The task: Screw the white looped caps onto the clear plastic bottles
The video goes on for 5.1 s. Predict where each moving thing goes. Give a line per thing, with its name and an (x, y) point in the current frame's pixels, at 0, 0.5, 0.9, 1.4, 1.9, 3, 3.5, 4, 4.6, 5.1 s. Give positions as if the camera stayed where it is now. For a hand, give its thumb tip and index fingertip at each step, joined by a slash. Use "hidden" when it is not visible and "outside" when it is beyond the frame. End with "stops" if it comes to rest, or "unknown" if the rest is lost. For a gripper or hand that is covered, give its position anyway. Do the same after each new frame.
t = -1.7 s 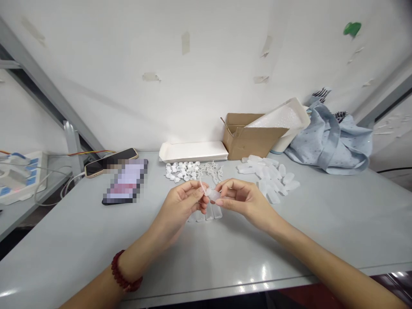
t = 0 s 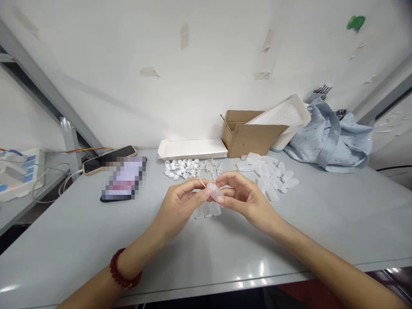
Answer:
clear plastic bottle: (215, 191) (218, 184) (218, 188) (225, 200) (223, 204) stops
white cap with thin loop: (207, 185) (213, 175) (216, 179) (224, 186) (223, 188) hidden hidden (220, 193) hidden hidden
clear plastic bottle: hidden hidden hidden hidden hidden (245, 168) (244, 166) (238, 172) (218, 187) (218, 187)
white cap with thin loop: hidden hidden hidden hidden hidden hidden (217, 175) (210, 173) (212, 183) (214, 183)
left hand: (212, 188)/(218, 190) (209, 191)/(207, 176) (219, 201)/(221, 185) (226, 210)/(227, 193) (223, 213)/(226, 198) (213, 194)/(221, 190) (216, 178)/(218, 184) (206, 175)/(208, 177) (208, 185)/(212, 186) (209, 187)/(215, 188)
right hand: (218, 199)/(216, 183) (218, 190)/(213, 178) (218, 186)/(216, 183) (229, 177)/(229, 195) (229, 174)/(230, 192) (244, 170)/(236, 168) (247, 170)/(238, 166) (240, 174)/(232, 169) (220, 194)/(216, 184) (219, 193)/(213, 182)

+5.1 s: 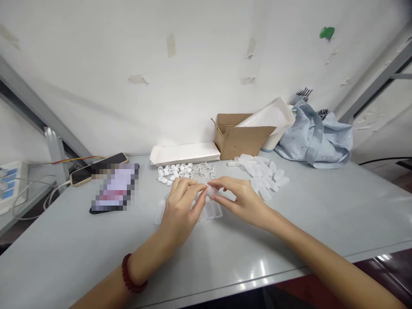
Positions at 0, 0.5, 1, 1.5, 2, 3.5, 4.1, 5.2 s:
clear plastic bottle: (211, 190) (211, 187) (212, 185) (216, 188) (218, 196) (222, 206) stops
white cap with thin loop: (207, 186) (206, 189) (209, 188) (216, 179) (216, 183) hidden (220, 194) (220, 194)
left hand: (202, 191)/(208, 191) (204, 192)/(211, 190) (206, 194)/(214, 190) (215, 204)/(222, 184) (217, 204)/(221, 185) (223, 214)/(223, 199) (205, 186)/(205, 182) (210, 165)/(211, 168)
right hand: (212, 196)/(206, 185) (213, 193)/(210, 184) (214, 191)/(212, 184) (214, 189)/(218, 186) (213, 189)/(220, 188) (235, 172)/(228, 166) (239, 171)/(227, 166) (233, 169)/(223, 162)

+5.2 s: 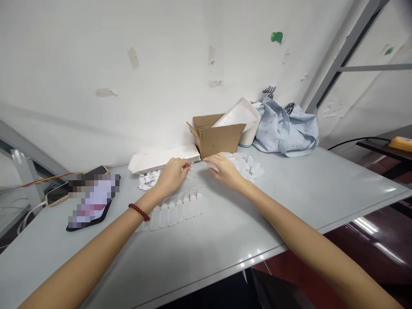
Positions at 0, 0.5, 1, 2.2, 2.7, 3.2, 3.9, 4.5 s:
clear plastic bottle: hidden (206, 189) (206, 189) (207, 169) (204, 172) (198, 177) (198, 175) (198, 194)
white cap with thin loop: (191, 164) (175, 157) (173, 162) (173, 168) (171, 170) (181, 176) (181, 172) (190, 177)
clear plastic bottle: hidden (209, 161) (202, 172) hidden hidden hidden hidden hidden
left hand: (189, 167)/(191, 170) (178, 157)/(178, 158) (174, 160)/(173, 161) (175, 166)/(172, 169) (175, 165)/(171, 169) (181, 169)/(177, 173) (182, 171)/(181, 174) (190, 178)/(194, 181)
right hand: (211, 168)/(202, 162) (209, 165)/(203, 159) (199, 170)/(203, 170) (205, 160)/(215, 169) (202, 163)/(209, 171) (200, 165)/(191, 177) (201, 163)/(193, 178) (199, 179)/(195, 190)

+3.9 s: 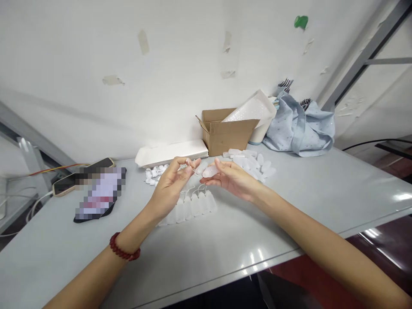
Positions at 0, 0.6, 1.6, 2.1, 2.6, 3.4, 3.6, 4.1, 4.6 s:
clear plastic bottle: (210, 172) (210, 191) (212, 178) (205, 176) (201, 177) (200, 179) (199, 178) (197, 183) (197, 188)
white cap with thin loop: (192, 167) (202, 173) (204, 182) (193, 184) (192, 180) (193, 178) (193, 178) (192, 178) (195, 184)
left hand: (194, 166)/(192, 170) (203, 174)/(205, 177) (202, 183)/(207, 176) (195, 184)/(191, 187) (195, 184)/(195, 182) (191, 183)/(193, 180) (195, 183)/(192, 181) (195, 180)/(194, 182) (202, 187)/(197, 188)
right hand: (214, 158)/(205, 174) (214, 176)/(208, 187) (215, 162)/(209, 180) (208, 165)/(206, 175) (203, 173)/(204, 175) (202, 179)/(207, 179) (202, 179)/(207, 180) (199, 183)/(203, 183) (200, 193)/(192, 187)

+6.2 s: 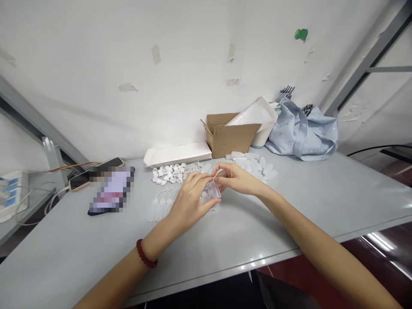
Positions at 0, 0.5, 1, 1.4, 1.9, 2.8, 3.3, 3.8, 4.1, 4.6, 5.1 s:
clear plastic bottle: (215, 190) (219, 195) (219, 198) stops
white cap with thin loop: (215, 176) (217, 183) (218, 183) (219, 182) (218, 183) (217, 185) (216, 186) hidden hidden hidden hidden
clear plastic bottle: (205, 168) (205, 168) (205, 168) (205, 168) (205, 168) (208, 171) (208, 171) (204, 175) (200, 178) stops
left hand: (218, 198)/(216, 180) (222, 206)/(221, 189) (222, 207)/(220, 192) (222, 207)/(221, 194) (222, 206)/(219, 192) (177, 176)/(186, 175) (173, 181)/(185, 181) (175, 175)/(183, 171) (186, 175)/(186, 172) (188, 174)/(185, 171) (190, 174)/(187, 172)
right hand: (216, 181)/(213, 178) (222, 185)/(217, 185) (225, 181)/(222, 180) (225, 177)/(223, 175) (224, 174)/(222, 173) (218, 172)/(209, 169) (218, 172)/(208, 169) (212, 176)/(203, 173) (207, 181)/(200, 176) stops

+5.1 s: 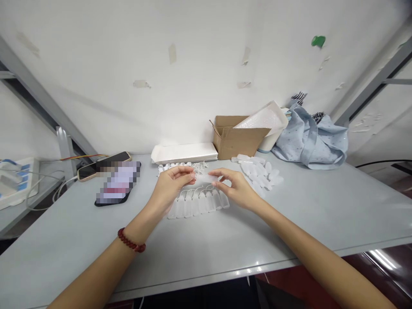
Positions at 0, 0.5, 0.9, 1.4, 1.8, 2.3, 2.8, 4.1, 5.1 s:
clear plastic bottle: (205, 178) (207, 179) (208, 180) (208, 181) (208, 181) (207, 180) (207, 180) (228, 192) (231, 198)
white cap with thin loop: (195, 174) (198, 174) (200, 175) (202, 177) (202, 175) (202, 173) (203, 172) (230, 175) hidden
left hand: (197, 173)/(194, 171) (201, 176)/(198, 173) (203, 177)/(198, 174) (205, 180)/(200, 173) (206, 180)/(203, 169) (205, 179)/(200, 172) (204, 180)/(200, 175) (228, 199)/(233, 184) (231, 204)/(235, 190)
right hand: (213, 182)/(207, 175) (212, 183)/(206, 176) (212, 183)/(205, 178) (210, 186)/(205, 179) (208, 187)/(204, 176) (209, 186)/(205, 176) (208, 187)/(206, 177) (237, 155)/(237, 167) (242, 174)/(240, 169)

